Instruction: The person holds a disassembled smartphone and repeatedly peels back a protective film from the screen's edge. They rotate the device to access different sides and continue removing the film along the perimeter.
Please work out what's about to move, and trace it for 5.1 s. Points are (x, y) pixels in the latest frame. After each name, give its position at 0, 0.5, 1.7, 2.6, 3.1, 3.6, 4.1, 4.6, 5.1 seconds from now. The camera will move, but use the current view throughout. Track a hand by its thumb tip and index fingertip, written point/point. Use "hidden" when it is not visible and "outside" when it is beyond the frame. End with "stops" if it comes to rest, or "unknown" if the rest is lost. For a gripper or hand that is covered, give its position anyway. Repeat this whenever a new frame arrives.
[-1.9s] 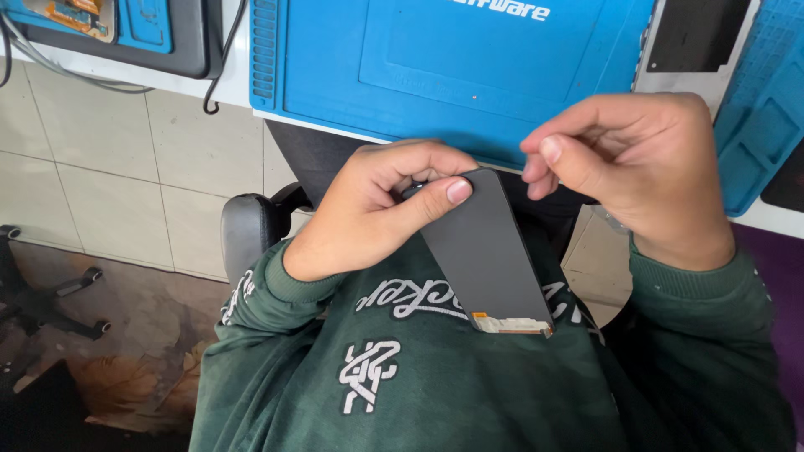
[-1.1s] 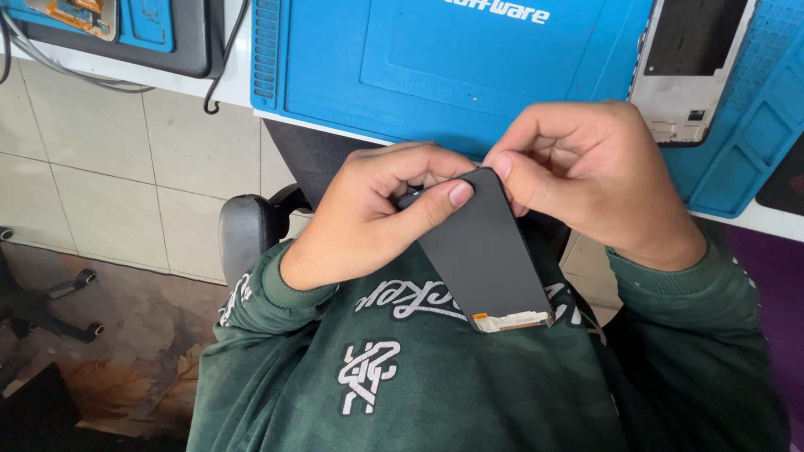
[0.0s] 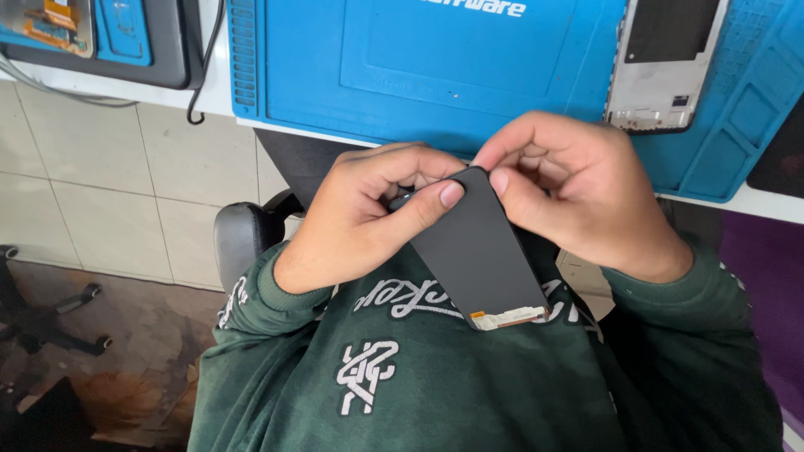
right hand: (497, 183)/(478, 171) (506, 203)/(482, 173) (505, 194)/(496, 172) (528, 178)/(499, 172) (494, 178)/(480, 174) (501, 214)/(479, 178) (509, 219)/(483, 179) (511, 226)/(484, 174) (508, 216)/(482, 166)

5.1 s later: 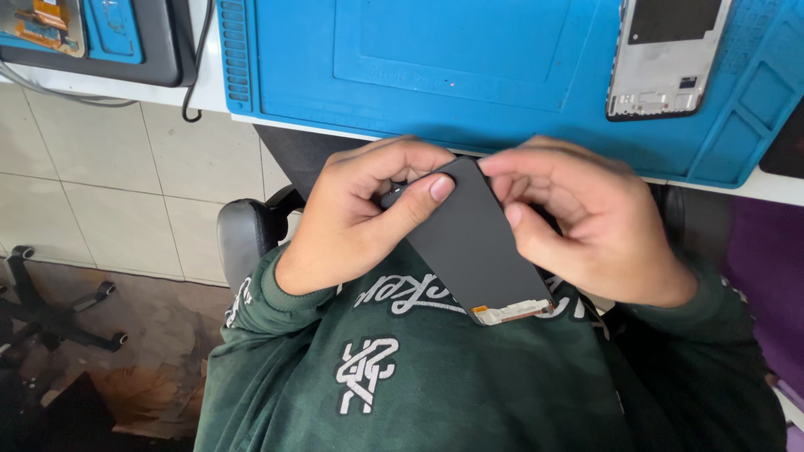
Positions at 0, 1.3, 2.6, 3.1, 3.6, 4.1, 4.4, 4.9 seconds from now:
dark gray smartphone screen panel: (467, 244) (431, 215) (441, 201) (429, 186) (427, 183) (422, 177) (399, 163) (406, 166)
left hand: (446, 185)/(459, 168) (444, 212)/(443, 188) (461, 201)/(469, 164) (447, 184)/(449, 151) (443, 179)/(441, 152) (432, 168)/(429, 150) (407, 157)/(405, 133) (418, 158)/(414, 143)
right hand: (509, 213)/(480, 162) (538, 143)/(520, 132) (490, 122)/(471, 93) (485, 143)/(499, 65) (483, 142)/(495, 73) (484, 155)/(497, 100) (504, 178)/(512, 114) (490, 170)/(500, 114)

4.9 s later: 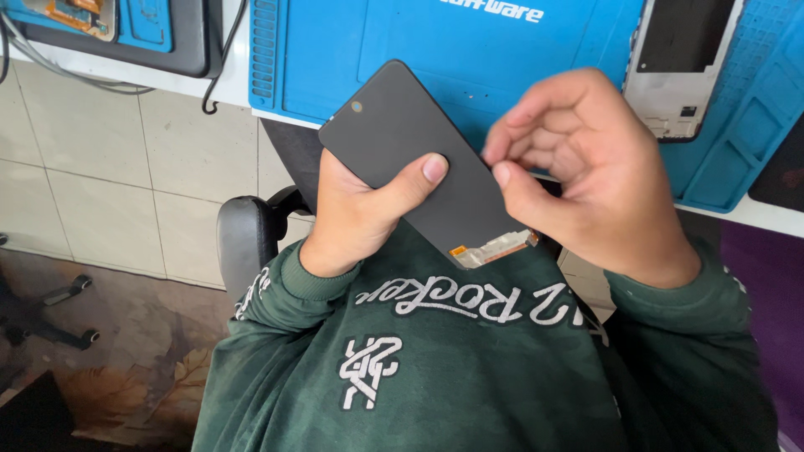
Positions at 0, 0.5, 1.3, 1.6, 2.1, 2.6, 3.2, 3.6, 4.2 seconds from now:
dark gray smartphone screen panel: (426, 166) (426, 169) (412, 148) (419, 150) (423, 132) (430, 127) (435, 109) (436, 101) (428, 89)
left hand: (438, 159)/(434, 145) (430, 161)/(432, 135) (426, 149)/(435, 146) (431, 151)/(441, 145) (450, 161)/(457, 138) (455, 154)/(454, 128) (460, 143)/(463, 122) (451, 133)/(460, 116) (452, 124)/(455, 107)
right hand: (503, 175)/(518, 124) (547, 147)/(556, 108) (500, 171)/(479, 151) (500, 159)/(486, 146) (508, 152)/(493, 125) (510, 167)/(500, 128) (531, 195)/(506, 124) (565, 142)/(555, 147) (508, 122)/(504, 118)

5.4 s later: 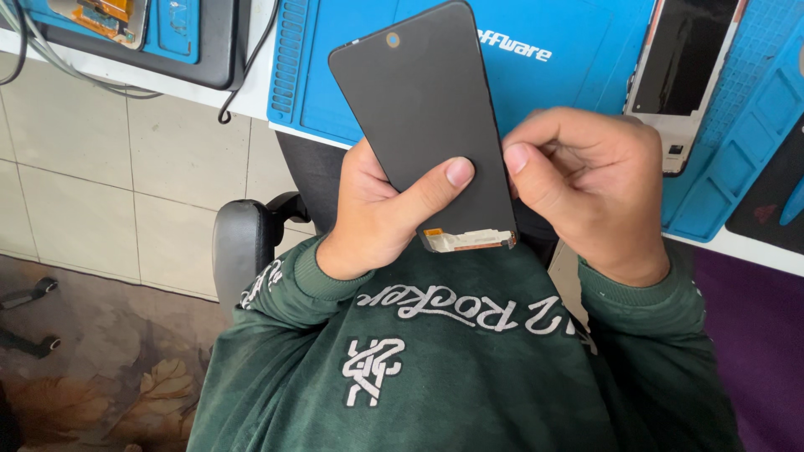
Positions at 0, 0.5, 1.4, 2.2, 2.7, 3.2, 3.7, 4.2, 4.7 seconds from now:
dark gray smartphone screen panel: (427, 131) (426, 123) (447, 117) (444, 116) (444, 128) (440, 129) (441, 135) (433, 128) (427, 121)
left hand: (458, 169)/(463, 155) (453, 153)/(453, 135) (473, 141)/(472, 126) (470, 138)/(467, 116) (462, 145)/(465, 114) (459, 152)/(462, 121) (459, 158)/(463, 133) (463, 161)/(461, 138) (455, 151)/(451, 130)
right hand: (512, 151)/(505, 157) (516, 172)/(499, 150) (537, 188)/(566, 131) (530, 194)/(555, 123) (563, 178)/(592, 140) (593, 146)/(577, 185) (536, 203)/(537, 194) (526, 179)/(516, 186) (530, 212)/(548, 146)

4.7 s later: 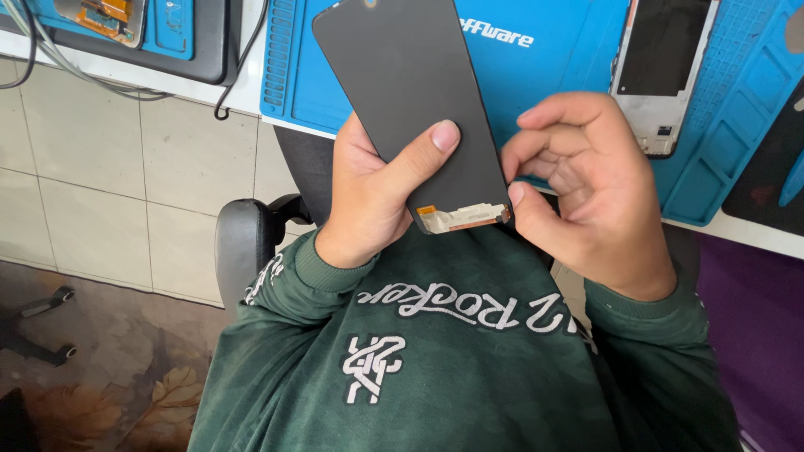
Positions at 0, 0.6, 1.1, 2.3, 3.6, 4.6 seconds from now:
dark gray smartphone screen panel: (415, 104) (422, 106) (413, 104) (406, 81) stops
left hand: (442, 131)/(439, 113) (449, 128)/(442, 109) (441, 124)/(434, 105) (428, 100)/(422, 68) (437, 108)/(436, 90) (430, 90)/(424, 73)
right hand: (520, 193)/(535, 125) (515, 181)/(546, 128) (515, 186)/(540, 121) (549, 190)/(564, 128) (527, 167)/(515, 151) (533, 167)/(514, 127)

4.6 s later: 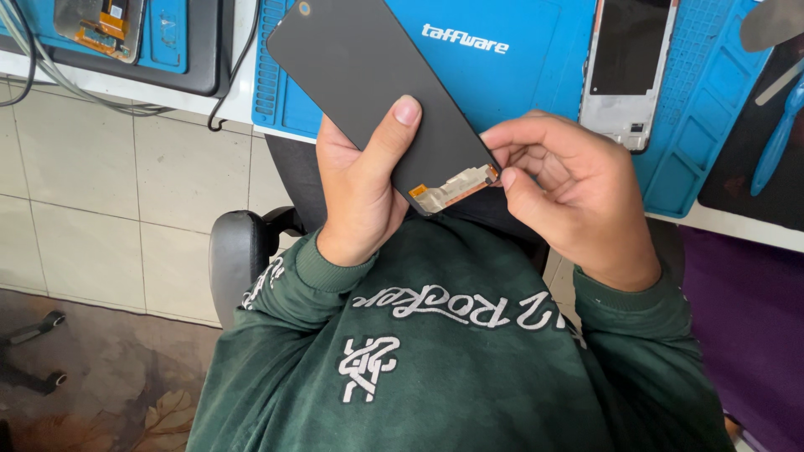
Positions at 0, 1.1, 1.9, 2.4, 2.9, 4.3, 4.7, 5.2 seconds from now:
dark gray smartphone screen panel: (381, 95) (373, 95) (373, 88) (435, 200) (443, 261) (448, 263) (451, 263) (461, 261)
left hand: (403, 106)/(398, 90) (396, 111)/(391, 94) (379, 95)/(384, 75) (212, 162)/(390, 161) (481, 241)/(484, 220) (487, 219)/(485, 217) (488, 218)/(491, 211) (490, 220)/(490, 210)
right hand: (503, 175)/(484, 138) (507, 165)/(493, 159) (514, 164)/(500, 120) (556, 168)/(547, 134) (513, 223)/(504, 176) (518, 205)/(508, 200) (513, 194)/(494, 195) (517, 198)/(506, 195)

